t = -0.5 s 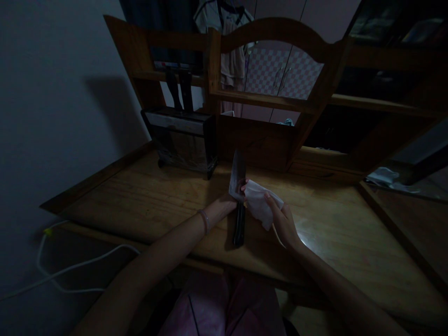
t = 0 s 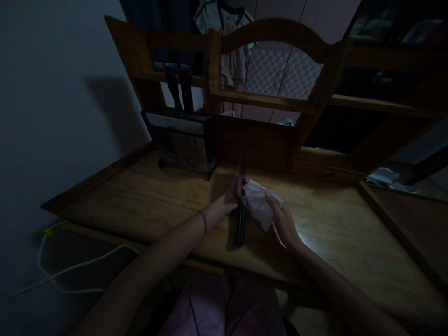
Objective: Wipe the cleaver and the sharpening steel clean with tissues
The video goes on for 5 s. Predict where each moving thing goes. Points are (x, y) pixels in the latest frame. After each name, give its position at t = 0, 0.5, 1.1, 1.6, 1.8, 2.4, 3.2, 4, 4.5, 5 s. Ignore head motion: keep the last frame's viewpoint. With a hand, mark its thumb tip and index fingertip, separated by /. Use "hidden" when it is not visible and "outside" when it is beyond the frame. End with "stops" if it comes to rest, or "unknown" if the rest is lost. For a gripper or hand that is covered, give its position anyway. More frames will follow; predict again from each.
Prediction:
cleaver with black handle: hidden hidden (243, 192) (243, 192) (243, 192) (249, 189) (257, 188) stops
white tissue: (260, 203) (259, 206) (257, 206) (257, 207) (257, 207) (266, 202) (270, 205) (246, 202) (252, 202) (257, 202)
right hand: (268, 195)/(257, 200) (264, 197)/(255, 207) (263, 197)/(252, 202) (262, 198)/(252, 204) (262, 198)/(251, 202) (277, 191)/(268, 195) (279, 191)/(268, 191) (253, 212)/(242, 194) (255, 214)/(241, 205) (266, 204)/(261, 214)

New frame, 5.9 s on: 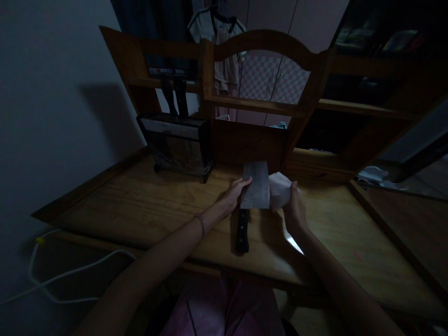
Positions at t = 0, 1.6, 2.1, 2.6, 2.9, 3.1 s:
cleaver with black handle: (254, 191) (291, 198) outside (154, 47) (160, 61) (162, 64)
white tissue: (279, 189) (292, 206) (284, 195) stops
left hand: (253, 179)/(254, 181) (306, 187)/(296, 195) unknown
right hand: (296, 184)/(282, 184) (284, 186)/(282, 190) (286, 190)/(283, 190) stops

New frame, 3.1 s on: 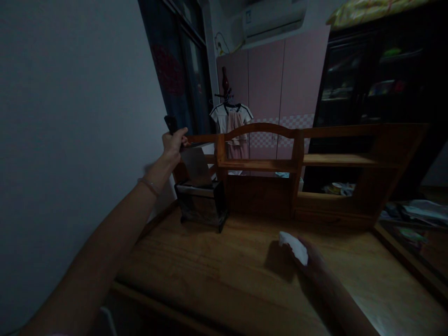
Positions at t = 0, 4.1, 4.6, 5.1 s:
cleaver with black handle: (193, 161) (195, 173) stops
left hand: (187, 129)/(182, 135) (200, 177)/(193, 180) (194, 173)/(193, 167) (193, 179)/(196, 174)

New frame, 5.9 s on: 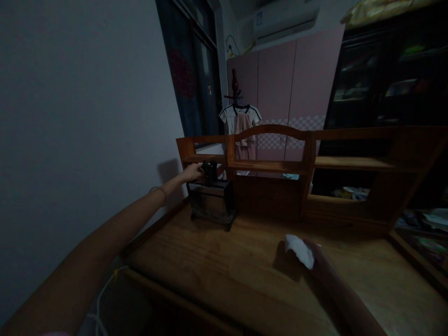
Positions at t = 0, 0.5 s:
left hand: (203, 176)/(206, 174) (206, 163)/(204, 162)

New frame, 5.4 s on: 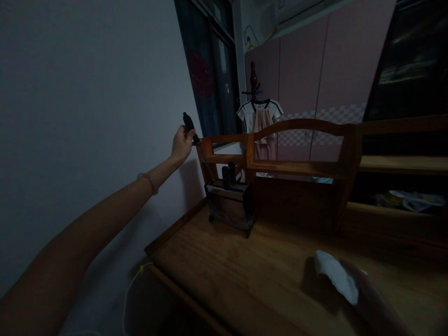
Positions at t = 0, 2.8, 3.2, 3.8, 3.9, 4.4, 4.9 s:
white tissue: (336, 275) (346, 264) (356, 260) (367, 264) (370, 265) (335, 266) (343, 264)
sharpening steel with black handle: (198, 147) hidden hidden (334, 255) (335, 256) (327, 250) (328, 254)
right hand: (338, 261)/(338, 264) (357, 256)/(349, 250) (366, 259)/(348, 245) (378, 258)/(360, 243) (386, 260)/(371, 248) (347, 260)/(336, 252) (356, 263)/(338, 248)

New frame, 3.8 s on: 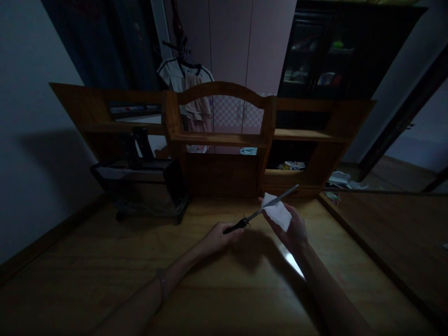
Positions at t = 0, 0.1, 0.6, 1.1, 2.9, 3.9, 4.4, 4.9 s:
white tissue: (277, 212) (278, 212) (258, 222) (263, 218) (261, 214) (256, 212) (273, 209) (257, 213)
left hand: (243, 231)/(241, 237) (243, 231)/(240, 240) (242, 228)/(240, 229) (241, 230)/(240, 226) (245, 237)/(242, 239) (242, 231)/(239, 233) (243, 232)/(239, 237) (244, 233)/(241, 237)
right hand: (284, 205)/(274, 197) (287, 205)/(279, 199) (266, 214)/(259, 210) (271, 214)/(260, 206) (260, 213)/(259, 212) (262, 213)/(258, 216) (267, 214)/(269, 214) (258, 213)/(256, 216)

